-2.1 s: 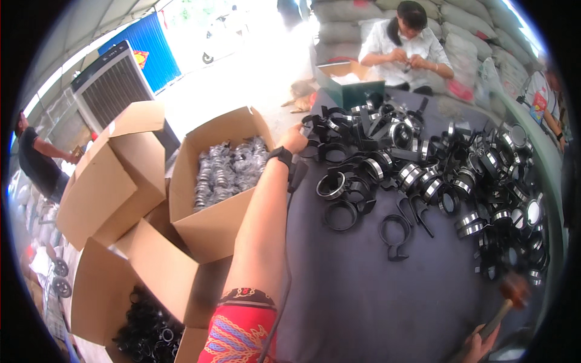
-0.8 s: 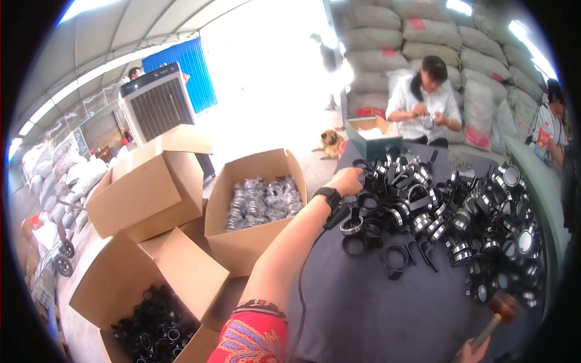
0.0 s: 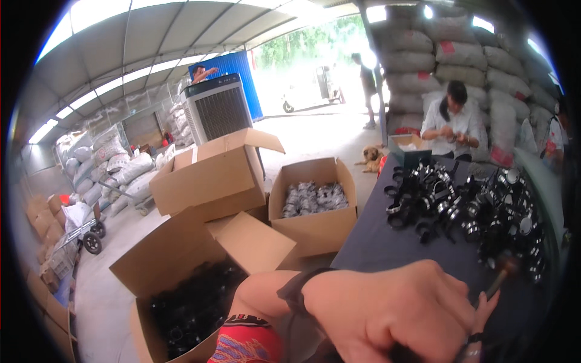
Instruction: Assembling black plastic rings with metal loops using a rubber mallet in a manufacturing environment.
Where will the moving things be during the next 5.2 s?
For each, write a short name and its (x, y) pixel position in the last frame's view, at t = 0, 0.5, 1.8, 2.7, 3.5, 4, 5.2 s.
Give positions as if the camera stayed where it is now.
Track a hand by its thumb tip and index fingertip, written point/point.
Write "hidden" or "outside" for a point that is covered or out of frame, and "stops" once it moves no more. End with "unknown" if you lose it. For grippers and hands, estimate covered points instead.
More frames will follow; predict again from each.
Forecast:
wooden-handled rubber mallet: (498, 280) (503, 282) (513, 297) stops
left hand: outside outside (421, 326)/(421, 328) (361, 272)/(357, 276) (373, 267)/(366, 266) (373, 264)/(367, 267) (372, 278)/(367, 279)
right hand: (483, 295)/(495, 283) (487, 293)/(496, 284) (510, 292)/(512, 297) (408, 239)/(407, 239) (425, 248)/(426, 240) (519, 235)/(513, 240) unknown

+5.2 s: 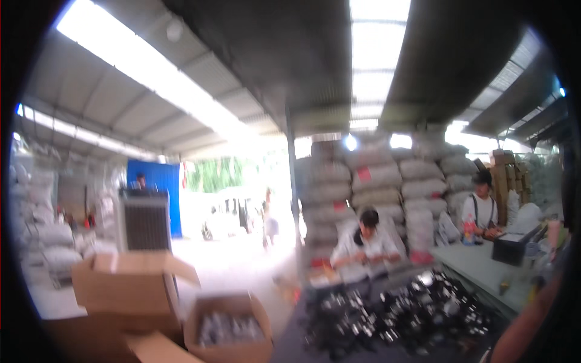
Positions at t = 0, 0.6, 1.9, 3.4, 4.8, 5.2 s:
left hand: outside outside outside outside (320, 356)/(315, 332) outside
right hand: (486, 273)/(513, 235) outside/(289, 357) outside (354, 360)/(369, 335) (350, 350)/(360, 332) outside/(355, 357)

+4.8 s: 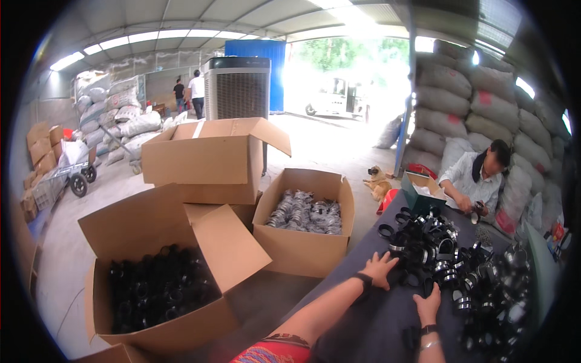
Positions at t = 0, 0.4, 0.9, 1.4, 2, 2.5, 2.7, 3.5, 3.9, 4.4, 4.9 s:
bunch of black plastic rings: hidden hidden hidden hidden (168, 297) (180, 302) (161, 301) (160, 286) (160, 277) (163, 243) (355, 288)
left hand: (385, 290)/(396, 257) (354, 316)/(362, 294) (302, 335)/(306, 326) (201, 301)/(203, 298) (169, 303)/(166, 291) (181, 314)/(178, 292) (165, 310)/(160, 292) (169, 302)/(166, 294) (160, 286)/(160, 278) (161, 249)/(164, 241) (358, 281)/(375, 278)
right hand: (415, 298)/(436, 282) (405, 327)/(417, 312) outside outside (416, 358)/(421, 359) outside outside outside outside outside/(418, 360) (407, 362)/(409, 360)

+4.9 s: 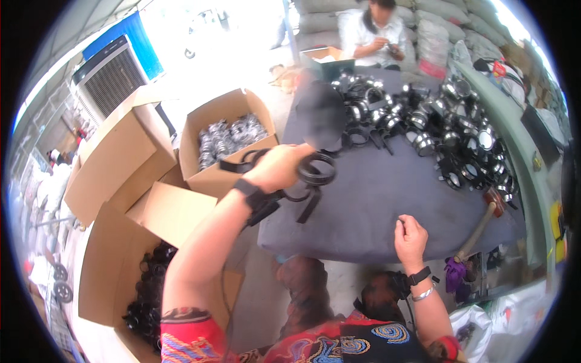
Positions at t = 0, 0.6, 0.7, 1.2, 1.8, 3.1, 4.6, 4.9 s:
bunch of black plastic rings: (298, 175) (347, 177) (346, 167) stops
black plastic ring with handle: hidden hidden hidden (324, 196) (283, 186) hidden (256, 189) (262, 190)
left hand: (296, 167)/(311, 155) (336, 176)/(358, 142) (332, 174)/(349, 137) (322, 198)/(317, 191) (280, 192)/(283, 184) (279, 185)/(268, 183) (271, 201)/(265, 202) (274, 199)/(270, 204)
right hand: (402, 222)/(402, 218) (396, 223)/(398, 220) (396, 223)/(397, 220) (395, 226)/(398, 219) (451, 331)/(451, 329) outside (362, 341)/(366, 334) (374, 351)/(378, 345)

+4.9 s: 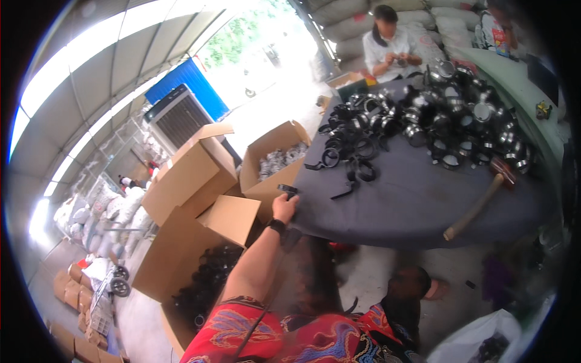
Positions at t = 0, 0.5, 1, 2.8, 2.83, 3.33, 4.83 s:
black plastic ring with handle: (288, 190) (295, 178) (349, 190) (350, 218) (349, 216) (343, 218) (342, 225)
left hand: (297, 197)/(295, 201) (306, 188)/(304, 194) (350, 204)/(345, 199) (341, 233)/(343, 242) (341, 232)/(343, 242) (334, 234)/(336, 242) (331, 240)/(331, 249)
right hand: (393, 360)/(400, 354) outside outside (428, 217)/(425, 195) (426, 214)/(424, 196) (428, 185)/(433, 178) (391, 204)/(393, 204)

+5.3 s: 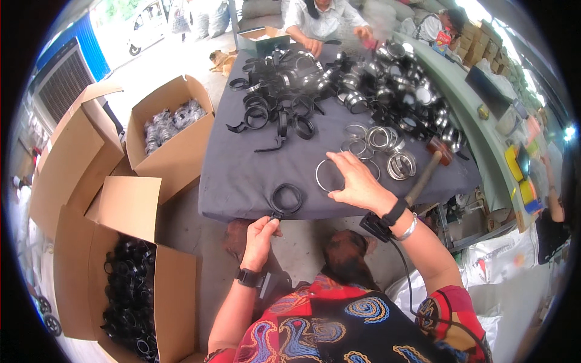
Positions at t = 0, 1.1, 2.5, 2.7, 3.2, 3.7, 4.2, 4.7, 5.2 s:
black plastic ring with handle: (286, 200) (282, 201) (289, 196) (287, 195) (281, 201) (277, 204) (249, 163) (250, 152) (250, 152)
silver metal loop: (332, 176) (329, 185) (292, 192) (285, 193) (273, 182) (261, 172) (250, 162) (251, 150) (251, 150)
black plastic ring with handle: (282, 127) (282, 127) (282, 127) (282, 127) (282, 127) (282, 127) (279, 119) (330, 185) (296, 195)
left hand: (276, 220)/(278, 230) (272, 221)/(274, 231) (282, 216)/(283, 228) (283, 216)/(285, 227) (283, 220)/(285, 230) (280, 220)/(283, 228) (243, 177)/(232, 186) (291, 186)/(271, 155) (282, 213)/(277, 228)
right hand: (334, 194)/(331, 156) (330, 209)/(328, 156) (308, 198)/(285, 181) (300, 204)/(276, 186) (268, 203)/(261, 180) (263, 193)/(260, 174) (288, 121)/(288, 120) (340, 183)/(345, 177) (351, 178)/(372, 168)

